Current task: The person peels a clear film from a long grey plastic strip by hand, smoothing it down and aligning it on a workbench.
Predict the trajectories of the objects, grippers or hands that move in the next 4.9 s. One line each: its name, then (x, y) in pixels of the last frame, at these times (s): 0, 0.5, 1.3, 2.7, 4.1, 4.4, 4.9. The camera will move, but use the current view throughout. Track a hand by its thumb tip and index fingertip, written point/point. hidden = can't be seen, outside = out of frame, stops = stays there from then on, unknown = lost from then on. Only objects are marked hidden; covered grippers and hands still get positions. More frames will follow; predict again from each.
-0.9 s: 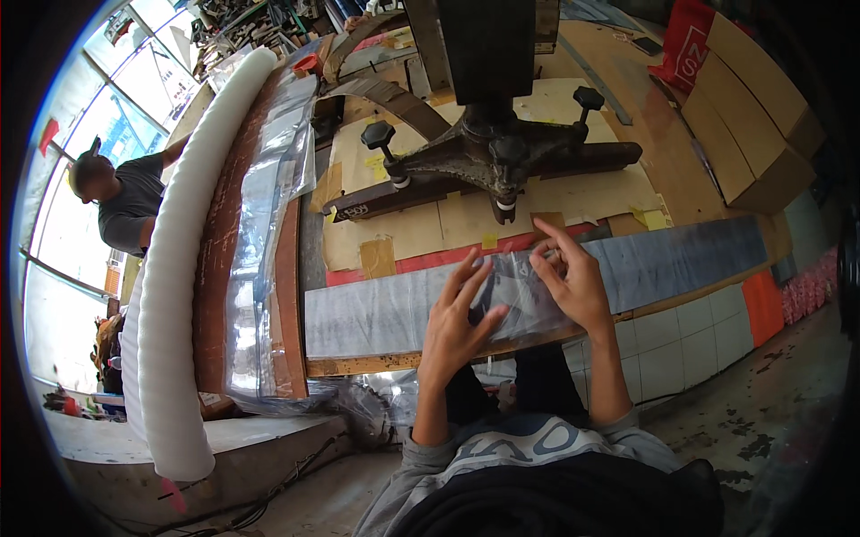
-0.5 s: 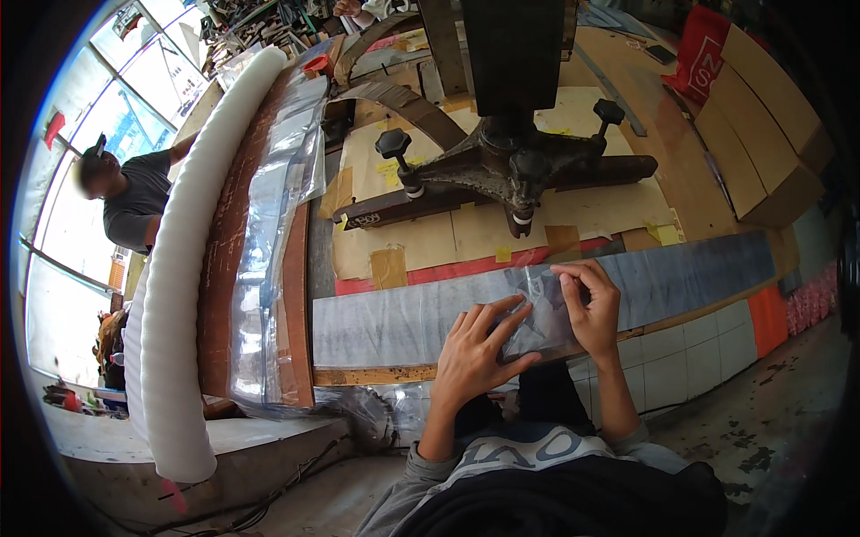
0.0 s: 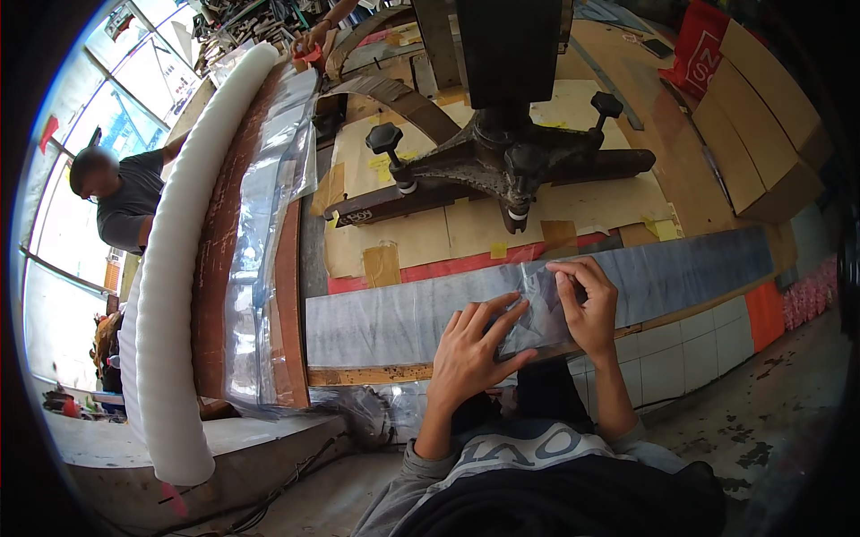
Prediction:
clear plastic film sheet: (532, 309) (532, 308) (533, 307) (523, 325) (550, 324) stops
left hand: (529, 353)/(525, 303) (530, 351)/(524, 302) (528, 351)/(524, 301) (482, 297)/(471, 259) (501, 288)/(509, 284) (507, 292)/(507, 285) (505, 296)/(494, 269)
right hand: (559, 274)/(553, 266) (560, 274)/(553, 266) (559, 273)/(552, 265) (571, 370)/(563, 363) (595, 273)/(590, 266) (606, 267)/(586, 270) (589, 285)/(602, 236)

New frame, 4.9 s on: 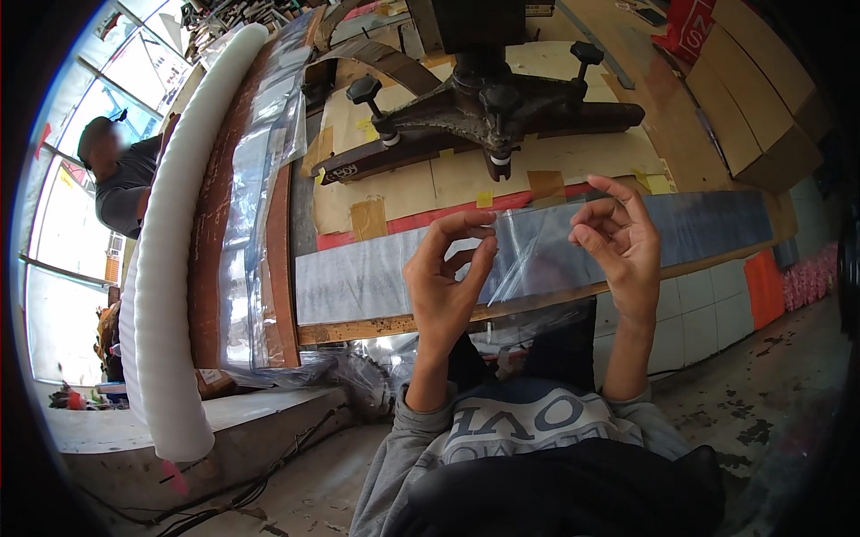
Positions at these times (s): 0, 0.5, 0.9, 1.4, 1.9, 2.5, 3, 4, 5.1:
clear plastic film sheet: (535, 271) (527, 269) (521, 257) (503, 217) (503, 222) (498, 227) (500, 229) stops
left hand: (489, 241)/(476, 214) (479, 245)/(467, 227) (478, 222)/(475, 208) (463, 175)/(467, 162) (473, 185)/(470, 171) (467, 190)/(463, 171) (472, 192)/(465, 175) (471, 190)/(464, 167) (463, 189)/(461, 161)
right hand: (575, 229)/(587, 180) (565, 219)/(571, 214) (555, 208)/(554, 194) (531, 172)/(527, 153) (526, 166)/(524, 148) (527, 180)/(527, 164) (522, 194)/(527, 171) (524, 186)/(529, 163) (520, 196)/(531, 162)

